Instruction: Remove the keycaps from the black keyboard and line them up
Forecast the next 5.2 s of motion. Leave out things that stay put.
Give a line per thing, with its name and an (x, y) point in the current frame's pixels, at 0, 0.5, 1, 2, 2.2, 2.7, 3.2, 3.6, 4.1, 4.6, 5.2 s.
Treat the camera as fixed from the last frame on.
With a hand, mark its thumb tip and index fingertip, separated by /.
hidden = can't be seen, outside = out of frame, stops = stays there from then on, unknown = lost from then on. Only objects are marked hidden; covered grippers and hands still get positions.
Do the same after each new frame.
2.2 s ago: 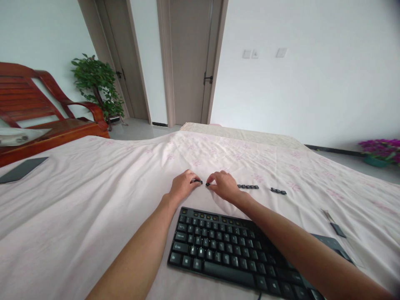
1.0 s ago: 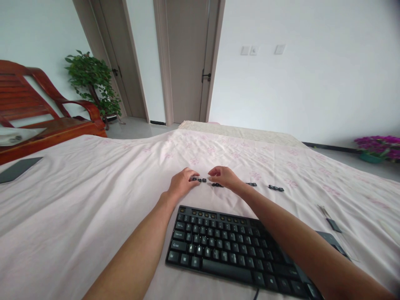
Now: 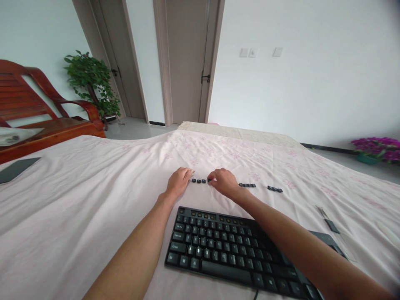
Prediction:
right hand: (212, 182)/(209, 180) (211, 183)/(208, 178) (218, 181)/(217, 182) (219, 176)/(217, 177) (219, 181)/(217, 182) (218, 187)/(214, 182) (216, 186)/(215, 184) (215, 183)/(214, 180) (223, 180)/(220, 178) (225, 188)/(221, 188) (224, 187)/(223, 188)

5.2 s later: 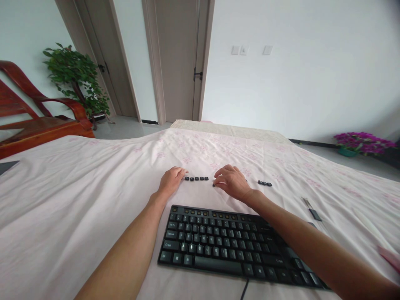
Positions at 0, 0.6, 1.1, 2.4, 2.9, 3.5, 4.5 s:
right hand: (217, 184)/(215, 185) (216, 180)/(215, 181) (213, 175)/(211, 175) (216, 185)/(215, 185) (215, 184)/(214, 184) (213, 179)/(212, 180) (220, 182)/(218, 180)

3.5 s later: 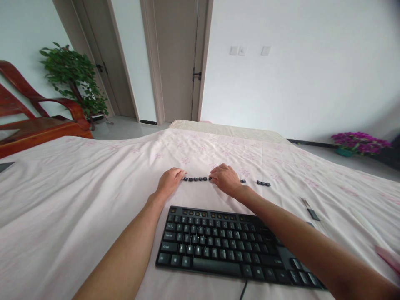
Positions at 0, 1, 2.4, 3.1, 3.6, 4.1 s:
right hand: (212, 179)/(210, 180) (218, 182)/(216, 180) (226, 186)/(223, 185) (224, 176)/(223, 178) (230, 181)/(228, 181) (225, 180)/(223, 180)

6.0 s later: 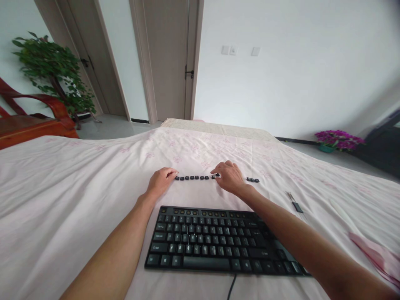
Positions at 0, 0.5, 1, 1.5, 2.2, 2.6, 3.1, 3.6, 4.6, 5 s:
right hand: (217, 177)/(212, 174) (216, 174)/(215, 174) (215, 179)/(215, 181) (217, 178)/(216, 179) (215, 178)/(214, 176) (217, 174)/(216, 173) (221, 171)/(217, 173) (218, 173)/(215, 173) (220, 178)/(216, 176) (228, 172)/(224, 169)

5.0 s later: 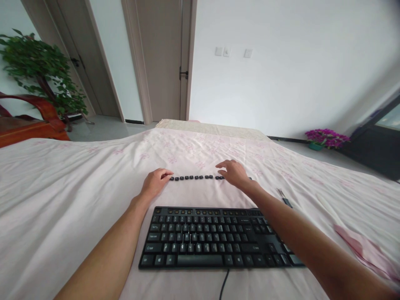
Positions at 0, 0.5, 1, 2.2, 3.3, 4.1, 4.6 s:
black keyboard: (221, 238) (221, 238) (223, 233) (217, 228) (233, 233) stops
wire keycap puller: (286, 201) (286, 201) (286, 201) (288, 206) (194, 219) (158, 207) (153, 203)
left hand: (170, 176)/(173, 174) (169, 173)/(170, 172) (157, 198)/(165, 190) (151, 210)/(158, 199) (181, 238)/(184, 241) (149, 211)/(154, 206) (149, 214)/(152, 215)
right hand: (221, 171)/(217, 168) (256, 185)/(251, 178) (297, 226)/(288, 211) (303, 219)/(287, 201) (183, 237)/(178, 241) (154, 208)/(149, 214) (139, 215)/(141, 218)

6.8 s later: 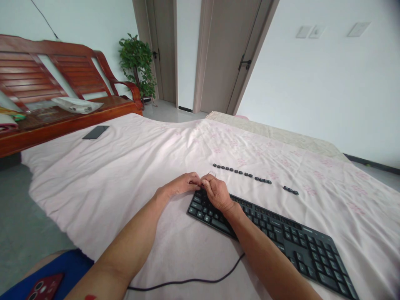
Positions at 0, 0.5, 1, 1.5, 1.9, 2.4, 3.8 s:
wire keycap puller: (207, 180) (207, 183) (210, 181) (218, 176) (233, 175) (242, 191) (241, 192)
black keycap: hidden hidden (200, 184) (203, 182) (203, 177) (211, 169) (209, 167)
left hand: (201, 188)/(202, 190) (205, 188)/(206, 190) (203, 190)/(206, 182) (205, 188)/(208, 179) (203, 180)/(205, 171) (211, 172)/(214, 167) (208, 171)/(212, 165)
right hand: (203, 180)/(200, 185) (207, 182)/(203, 186) (214, 179)/(207, 182) (222, 175)/(214, 177) (240, 171)/(229, 174) (249, 186)/(238, 189) (247, 188)/(236, 190)

